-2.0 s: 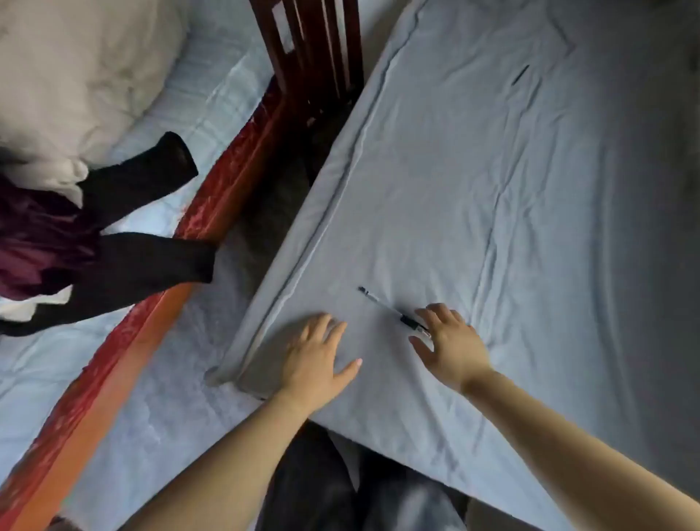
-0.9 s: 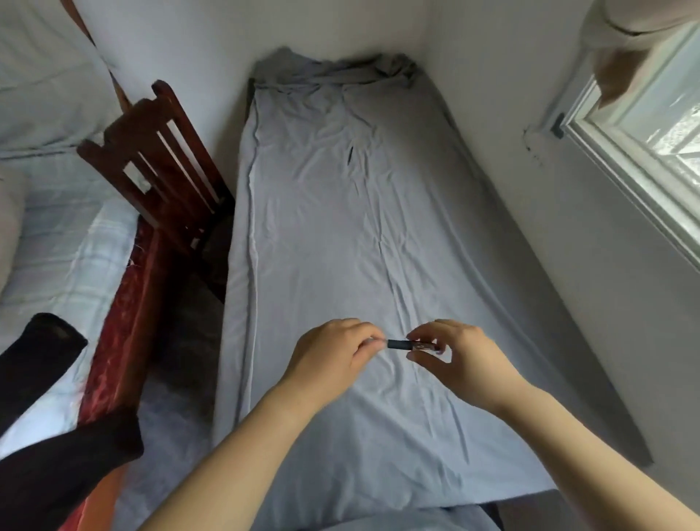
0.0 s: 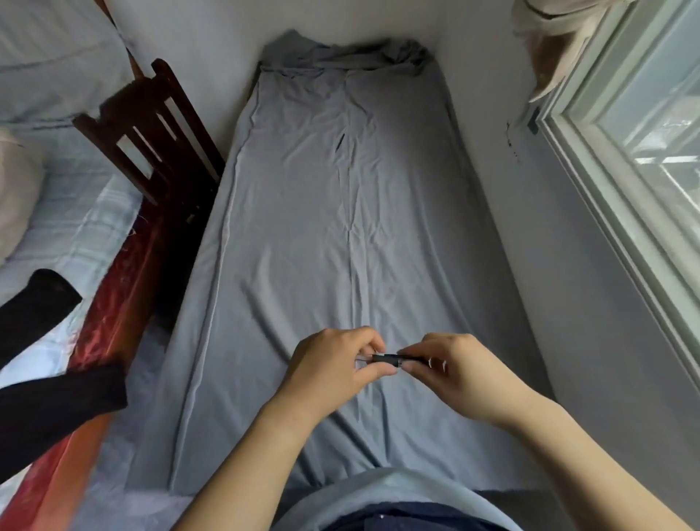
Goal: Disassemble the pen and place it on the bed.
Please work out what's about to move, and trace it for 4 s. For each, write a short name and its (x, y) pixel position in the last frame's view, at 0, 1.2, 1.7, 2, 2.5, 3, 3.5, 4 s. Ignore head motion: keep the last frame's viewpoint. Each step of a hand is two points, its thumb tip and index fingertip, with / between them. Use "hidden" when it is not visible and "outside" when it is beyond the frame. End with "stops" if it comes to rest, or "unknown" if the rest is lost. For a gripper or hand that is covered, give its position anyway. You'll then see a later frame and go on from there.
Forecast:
clear pen barrel with black grip: (365, 358) (360, 346) (349, 364) (348, 359) (313, 361) (316, 385) (375, 354) (376, 340)
clear pen cap with black clip: (410, 360) (391, 337) (382, 355) (387, 350) (411, 342) (376, 346) (377, 349) (379, 353)
small silver pen tip cone: hidden hidden hidden hidden (344, 353) (344, 372) (414, 349) (409, 332)
left hand: (398, 368)/(383, 346) (387, 342)/(381, 332) (375, 360)/(368, 354) (373, 356)/(368, 349) (334, 363)/(331, 351) (327, 387)/(334, 371) (390, 359)/(393, 339) (391, 340)/(400, 327)
right hand: (403, 364)/(394, 361) (389, 336)/(385, 335) (378, 352)/(371, 354) (378, 353)/(367, 352) (409, 346)/(413, 346) (377, 360)/(374, 342) (404, 353)/(400, 348) (407, 333)/(403, 338)

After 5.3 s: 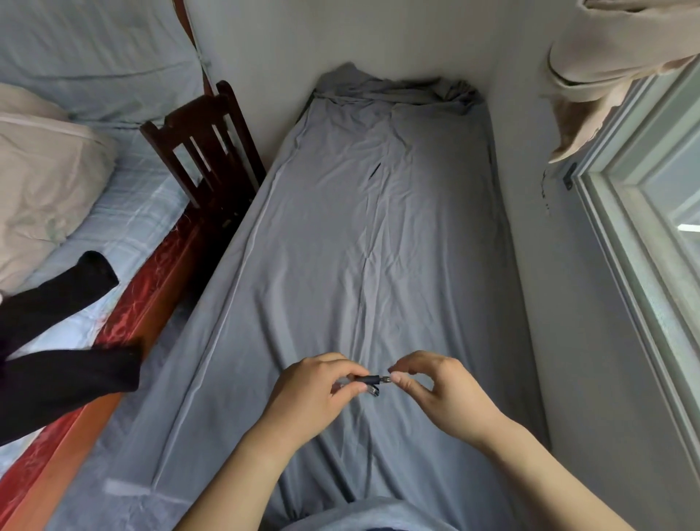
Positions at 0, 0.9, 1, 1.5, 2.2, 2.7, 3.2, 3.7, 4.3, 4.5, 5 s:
clear pen barrel with black grip: (351, 379) (358, 388) (359, 388) (353, 387) (304, 415) (363, 362) (349, 373) (342, 380) (321, 417) (329, 414) (366, 399)
small silver pen tip cone: (388, 379) (399, 387) (399, 386) (407, 382) (394, 386) (388, 387) stops
nearly empty clear pen refill: hidden hidden hidden (391, 384) (340, 407) (396, 367) (388, 374) (389, 381) (375, 373) (389, 378) (390, 379)
left hand: (368, 385)/(370, 370) (373, 391)/(376, 377) (372, 390)/(376, 376) (367, 392)/(371, 379) (320, 420)/(322, 410) (373, 371)/(378, 359) (362, 382)/(367, 370) (357, 389)/(362, 376) (331, 428)/(332, 419) (339, 426)/(342, 419) (374, 413)/(376, 393)
right hand: (388, 377)/(388, 373) (391, 393)/(394, 387) (390, 397)/(390, 374) (401, 386)/(402, 386) (393, 388)/(385, 380) (403, 370)/(406, 371) (402, 377)/(403, 375) (393, 379)/(387, 374) (392, 376)/(388, 380) (395, 387)/(393, 379) (413, 424)/(422, 399)

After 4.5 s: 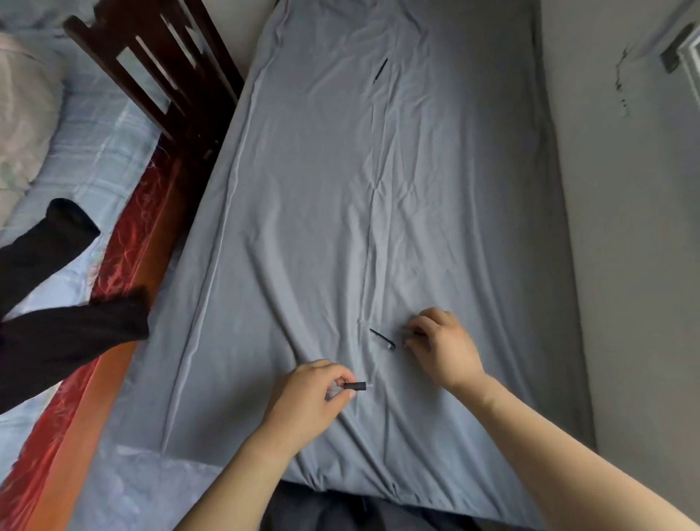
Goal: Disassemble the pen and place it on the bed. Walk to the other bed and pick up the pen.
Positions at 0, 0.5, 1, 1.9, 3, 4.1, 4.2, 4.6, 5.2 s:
clear pen barrel with black grip: (339, 386) (378, 359) (354, 351) stops
left hand: (352, 392)/(354, 384) (390, 372)/(391, 349) (250, 484)/(229, 411) outside outside outside outside (343, 48)/(361, 42) (350, 61)/(370, 53)
right hand: (413, 342)/(410, 333) (436, 384)/(445, 355) (303, 447)/(314, 389) outside outside outside (279, 0)/(305, 5) (357, 45)/(371, 48) (374, 64)/(380, 67)

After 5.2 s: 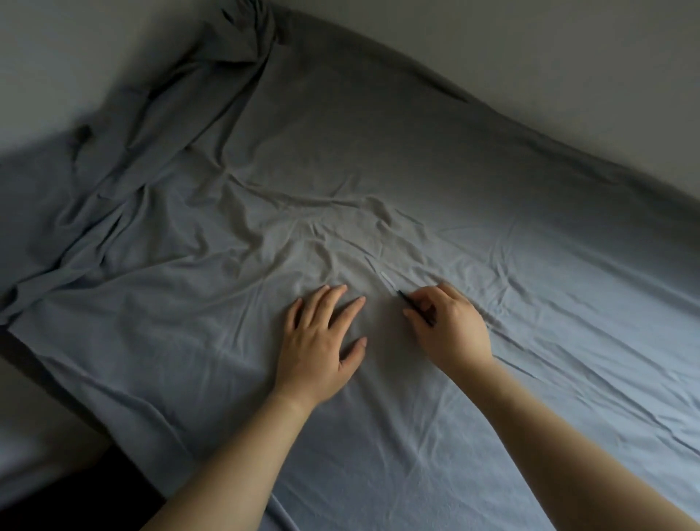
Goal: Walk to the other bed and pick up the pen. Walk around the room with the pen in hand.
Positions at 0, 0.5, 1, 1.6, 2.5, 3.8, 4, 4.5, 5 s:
full dark ink pen refill: (410, 302) (414, 304) (520, 508) outside hidden hidden outside outside outside
left hand: (362, 340)/(359, 298) (362, 340)/(357, 299) outside/(380, 462) outside unknown
right hand: (407, 310)/(411, 302) (414, 306)/(413, 303) (525, 518)/(514, 507) outside unknown

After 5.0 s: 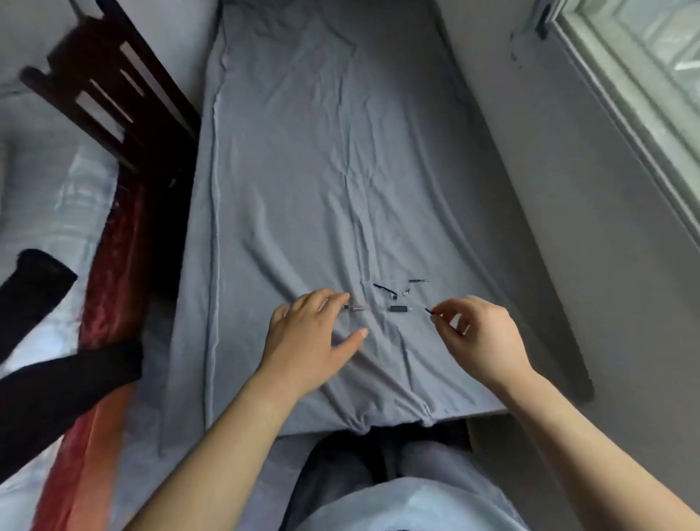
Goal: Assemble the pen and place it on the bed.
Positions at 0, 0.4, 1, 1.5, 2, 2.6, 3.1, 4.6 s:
clear pen barrel with black grip: (376, 309) (387, 310) (371, 267) (359, 257) (365, 270) (375, 272) (370, 289) (368, 291)
full dark ink pen refill: (434, 314) (433, 301) (442, 258) (445, 252) (449, 257) (434, 256) (409, 274) (411, 274)
left hand: (363, 331)/(346, 294) (403, 317)/(392, 295) (384, 266)/(385, 261) (371, 255)/(371, 245) (381, 271)/(381, 260) (391, 273)/(394, 265) (382, 288)/(384, 275) (383, 290)/(383, 280)
right hand: (436, 316)/(434, 316) (438, 305)/(432, 302) (448, 261)/(448, 263) (450, 259)/(450, 258) (451, 252)/(441, 255) (450, 257)/(459, 255) (413, 274)/(414, 275) (414, 280)/(416, 273)

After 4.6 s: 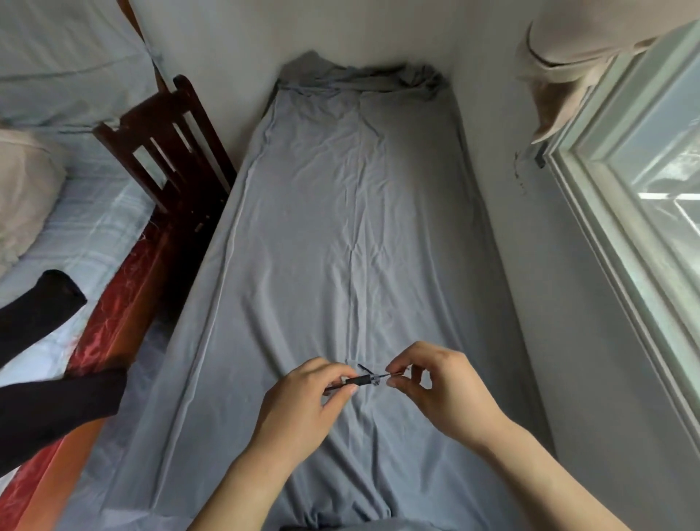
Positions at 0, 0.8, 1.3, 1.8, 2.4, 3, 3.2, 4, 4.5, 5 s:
clear pen barrel with black grip: (343, 382) (350, 389) (349, 395) (335, 400) (334, 386) (293, 397) (290, 394) (333, 401) (336, 401) (374, 389)
clear pen cap with black clip: (369, 372) (369, 372) (369, 372) (369, 372) (369, 372) (367, 376) (358, 380) (376, 410) (376, 409) (415, 391)
small silver pen tip cone: hidden hidden (383, 396) (371, 399) (362, 382) (319, 386) (320, 386) hidden hidden hidden
left hand: (355, 387)/(357, 375) (370, 390)/(375, 375) (363, 398)/(369, 383) (348, 403)/(352, 389) (346, 389)/(346, 376) (302, 396)/(303, 393) (297, 397)/(304, 391) (342, 407)/(346, 395) (344, 407)/(346, 401) (382, 394)/(382, 389)
right hand: (386, 383)/(388, 376) (380, 388)/(387, 376) (379, 395)/(384, 394) (362, 407)/(369, 396) (361, 381)/(363, 388) (364, 376)/(368, 376) (358, 388)/(359, 385) (370, 420)/(374, 408) (375, 416)/(368, 406) (413, 397)/(410, 390)

